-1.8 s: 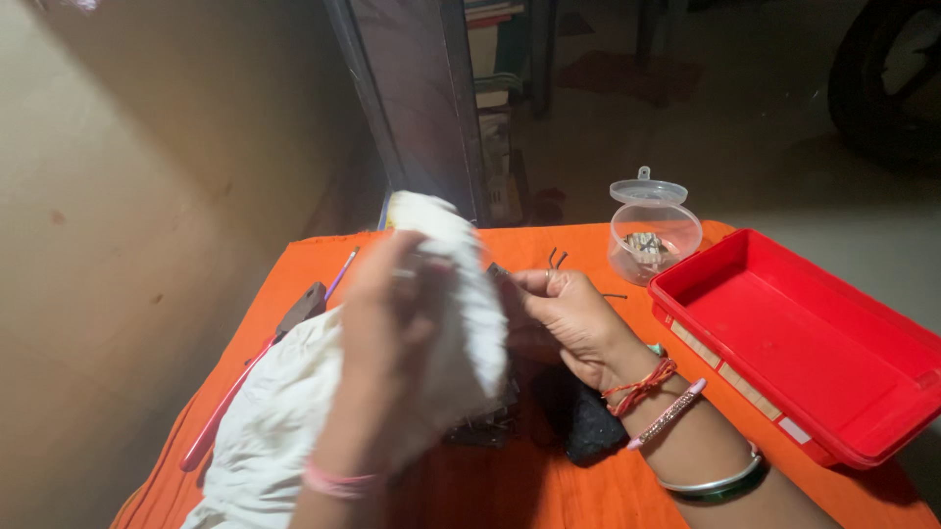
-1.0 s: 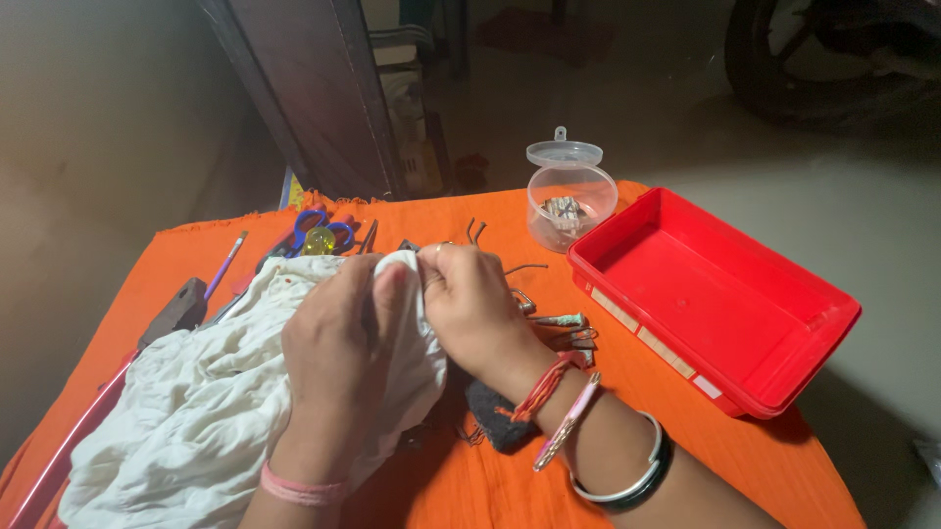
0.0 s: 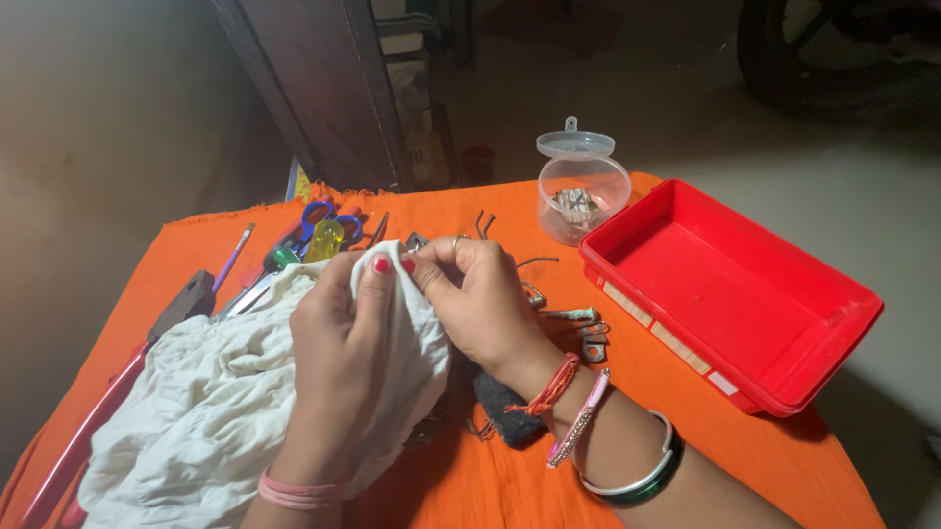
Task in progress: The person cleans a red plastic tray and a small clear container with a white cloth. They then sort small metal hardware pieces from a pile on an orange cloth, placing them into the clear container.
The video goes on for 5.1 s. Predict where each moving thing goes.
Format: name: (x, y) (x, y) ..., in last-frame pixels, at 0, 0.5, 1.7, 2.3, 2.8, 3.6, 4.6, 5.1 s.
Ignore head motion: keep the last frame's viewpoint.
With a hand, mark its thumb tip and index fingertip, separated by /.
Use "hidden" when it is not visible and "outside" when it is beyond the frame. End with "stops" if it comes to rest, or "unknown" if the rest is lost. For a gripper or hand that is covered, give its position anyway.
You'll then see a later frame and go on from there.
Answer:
white cloth: (257, 389) (258, 406) (247, 399) (242, 399) (250, 397) (263, 366) (271, 355) (271, 345)
small metal hardware piece: hidden hidden (412, 255) hidden hidden (379, 247) (402, 275) (394, 253)
left hand: (381, 264)/(392, 265) (380, 258)/(392, 263) (383, 265)/(382, 258) (369, 261)/(379, 265) (366, 260)/(381, 264) (374, 267)/(394, 264) (413, 295)/(403, 278) (386, 271)/(394, 278)
right hand: (408, 261)/(405, 275) (401, 273)/(400, 271) (408, 264)/(405, 253) (402, 264)/(393, 270) (400, 277)/(392, 283) (400, 267)/(391, 258) (414, 261)/(409, 266) (410, 258)/(408, 262)

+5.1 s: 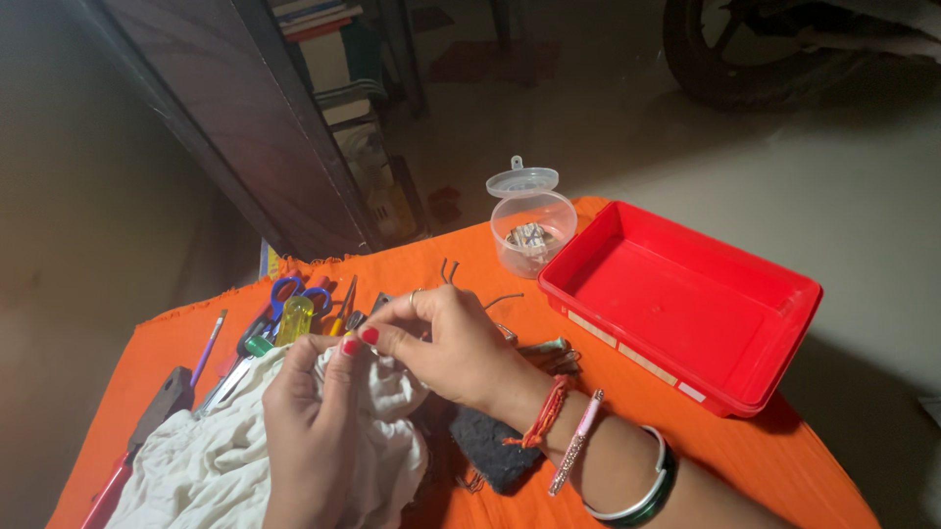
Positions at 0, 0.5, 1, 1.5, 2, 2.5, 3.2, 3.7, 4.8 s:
white cloth: (247, 448) (240, 453) (237, 461) (254, 454) (243, 456) (245, 465) (235, 484) (242, 482) (248, 492)
small metal hardware piece: (354, 332) (345, 343) (348, 343) (374, 325) (391, 289) (365, 340) (359, 342) (344, 339) (364, 364)
left hand: (350, 350)/(360, 355) (325, 350)/(343, 353) (340, 349)/(357, 363) (366, 356)/(362, 321) (312, 342)/(343, 333) (354, 356)/(361, 337) (351, 352)/(352, 340) (325, 349)/(336, 345) (348, 360)/(352, 365)
right hand: (368, 335)/(369, 337) (359, 351)/(358, 347) (363, 348)/(357, 347) (378, 334)/(372, 330) (406, 283)/(397, 284) (367, 331)/(360, 330) (375, 355)/(359, 314) (365, 357)/(331, 328) (379, 363)/(366, 356)

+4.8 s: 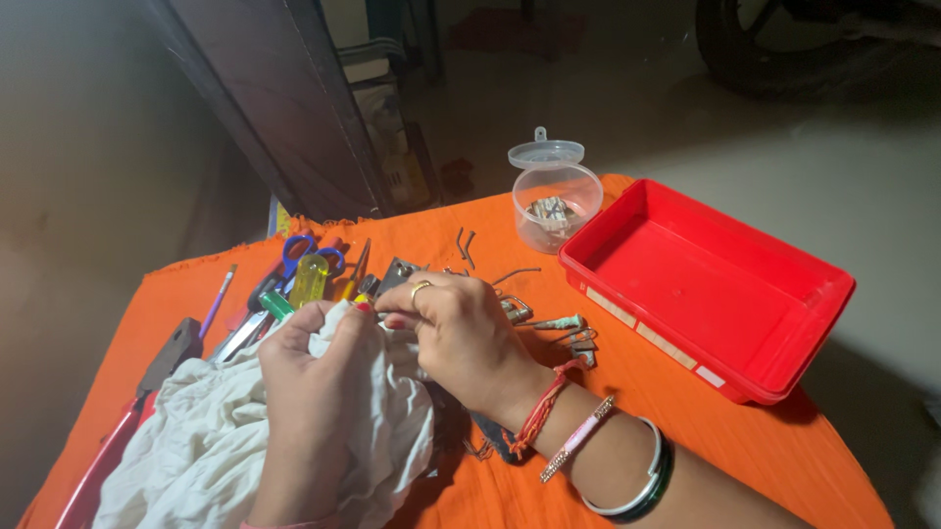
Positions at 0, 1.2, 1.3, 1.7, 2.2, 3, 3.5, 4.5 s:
small metal hardware piece: (378, 316) (368, 308) (368, 308) (374, 310) (393, 269) (385, 298) (543, 186) hidden
left hand: (359, 312)/(363, 317) (355, 303)/(359, 305) (353, 307)/(357, 310) (362, 306)/(364, 310) (322, 287)/(352, 288) (354, 298)/(384, 307) (362, 300)/(390, 309) (352, 304)/(376, 297)
right hand: (393, 316)/(380, 308) (375, 306)/(378, 306) (376, 311)/(382, 304) (383, 307)/(383, 307) (406, 270)/(387, 266) (388, 273)/(383, 273) (535, 190)/(545, 185) (477, 321)/(477, 302)

